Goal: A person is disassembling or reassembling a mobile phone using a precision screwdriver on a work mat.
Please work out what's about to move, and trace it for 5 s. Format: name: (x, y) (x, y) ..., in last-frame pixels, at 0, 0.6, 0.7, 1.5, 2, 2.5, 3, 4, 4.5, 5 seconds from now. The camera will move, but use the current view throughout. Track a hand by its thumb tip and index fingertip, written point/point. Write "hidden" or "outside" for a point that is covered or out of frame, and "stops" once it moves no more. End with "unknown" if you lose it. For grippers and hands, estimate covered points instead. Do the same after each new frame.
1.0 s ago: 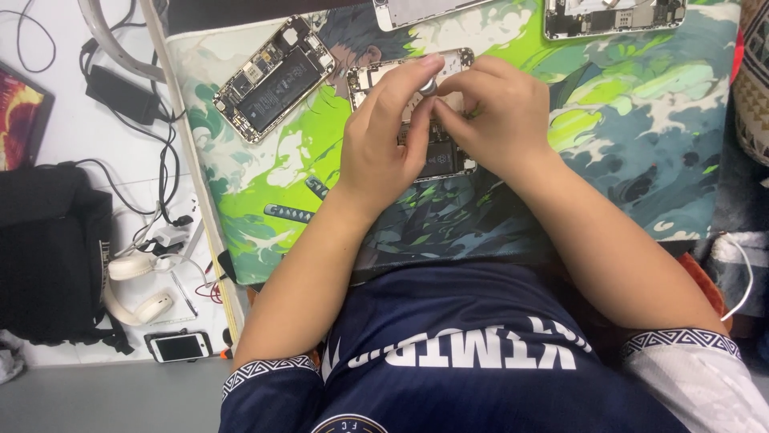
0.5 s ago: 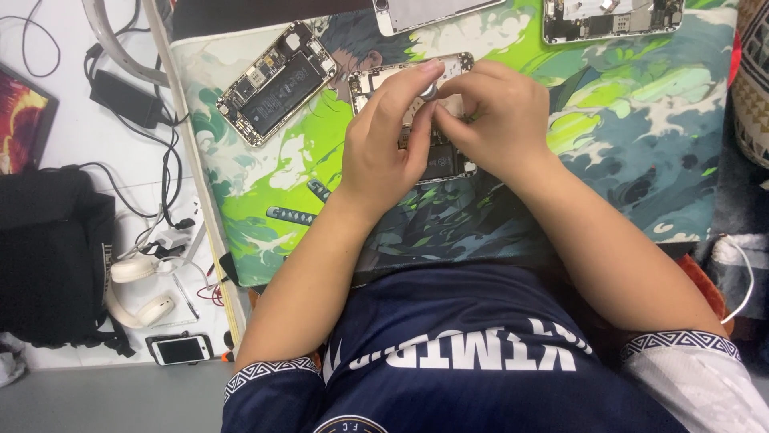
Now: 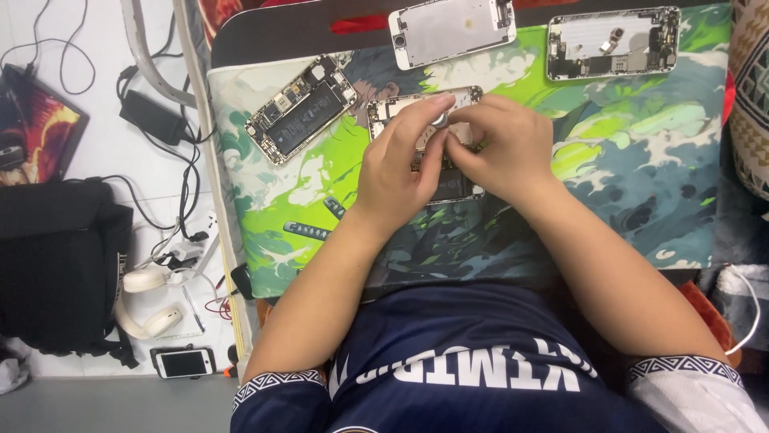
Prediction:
silver precision screwdriver: (439, 121) (443, 125) (443, 125) (454, 132) (447, 129) (447, 129) (431, 126) (467, 139) stops
left hand: (443, 130)/(447, 97) (451, 134)/(451, 104) (450, 134)/(452, 104) (456, 138)/(466, 108) (452, 135)/(460, 102) (456, 140)/(459, 106) (440, 134)/(423, 95) (478, 163)/(472, 114) stops
right hand: (450, 133)/(450, 124) (457, 130)/(453, 125) (457, 133)/(453, 127) (458, 136)/(473, 147) (458, 136)/(459, 138) (462, 137)/(458, 135) (472, 133)/(470, 125) (475, 147)/(494, 150) stops

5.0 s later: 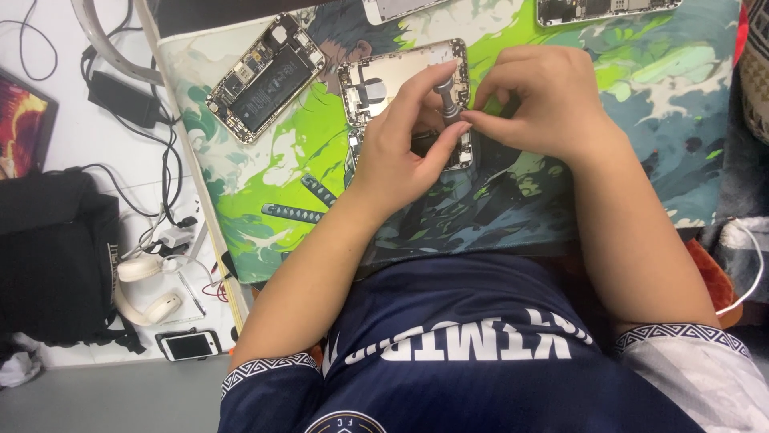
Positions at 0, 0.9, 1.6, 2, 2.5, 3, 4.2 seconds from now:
silver precision screwdriver: (448, 102) (414, 85) (447, 119) (443, 115) (456, 130) (463, 132) hidden
left hand: (463, 127)/(451, 71) (438, 104)/(399, 51) (462, 131)/(460, 91) (457, 124)/(449, 78) (467, 142)/(467, 105) (473, 144)/(480, 104) (485, 154)/(499, 129)
right hand: (463, 110)/(481, 114) (454, 138)/(457, 126) (461, 131)/(457, 124) (459, 131)/(456, 124) (477, 113)/(490, 116) (489, 112)/(498, 116) (489, 119)/(485, 120)

